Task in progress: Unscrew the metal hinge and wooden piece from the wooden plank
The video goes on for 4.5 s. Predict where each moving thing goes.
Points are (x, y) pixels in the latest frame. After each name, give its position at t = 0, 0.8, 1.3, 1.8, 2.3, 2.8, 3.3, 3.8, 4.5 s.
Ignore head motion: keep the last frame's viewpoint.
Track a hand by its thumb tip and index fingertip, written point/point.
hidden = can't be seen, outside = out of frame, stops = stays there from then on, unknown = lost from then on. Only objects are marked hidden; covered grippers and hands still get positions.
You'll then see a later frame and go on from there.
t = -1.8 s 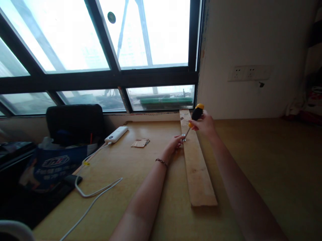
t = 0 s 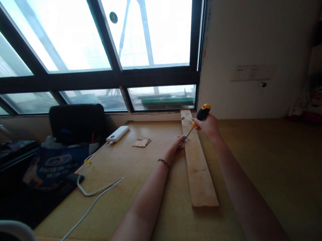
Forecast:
black and yellow screwdriver: (199, 118) (211, 118) (220, 149) (220, 150) (220, 149) stops
right hand: (191, 118)/(198, 117) (206, 121)/(206, 116) (224, 150)/(214, 147) (223, 150)/(214, 147) (226, 149)/(216, 143) (207, 142)/(199, 138) (191, 140)/(184, 140) stops

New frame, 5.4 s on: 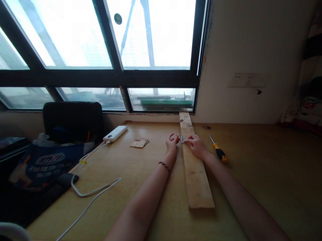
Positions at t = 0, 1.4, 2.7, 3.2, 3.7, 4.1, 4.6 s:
small metal screw: (178, 137) (178, 139) (165, 142) (151, 142) stops
left hand: (178, 136)/(175, 133) (179, 139)/(178, 138) (166, 142)/(166, 142) (151, 142)/(150, 142) (149, 142)/(147, 141) (177, 144)/(177, 140) (179, 147)/(181, 140)

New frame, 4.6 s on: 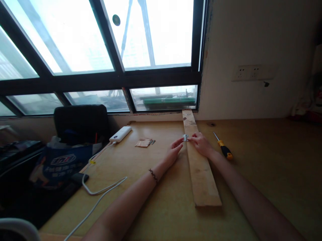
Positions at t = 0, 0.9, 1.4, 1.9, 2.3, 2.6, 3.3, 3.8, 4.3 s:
small metal hinge: (185, 138) (167, 137) (143, 140) stops
left hand: (183, 145)/(185, 138) (166, 138)/(168, 137) (144, 141)/(143, 138) (147, 142)/(144, 142) (142, 143)/(141, 141) (143, 144)/(141, 142) (144, 144)/(143, 142) (148, 142)/(143, 142) (147, 140)/(140, 139)
right hand: (193, 140)/(187, 139) (203, 145)/(194, 139) (209, 154)/(201, 148) (211, 153)/(202, 147) stops

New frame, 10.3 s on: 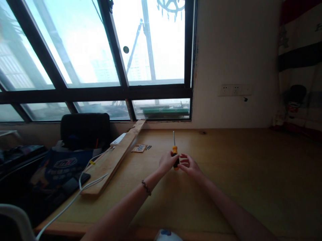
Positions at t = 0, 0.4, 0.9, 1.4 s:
black and yellow screwdriver: (175, 153) (154, 149) (152, 151) (150, 152)
left hand: (179, 155)/(176, 158) (157, 152)/(152, 154) (153, 155)/(149, 156) (154, 154)/(148, 156)

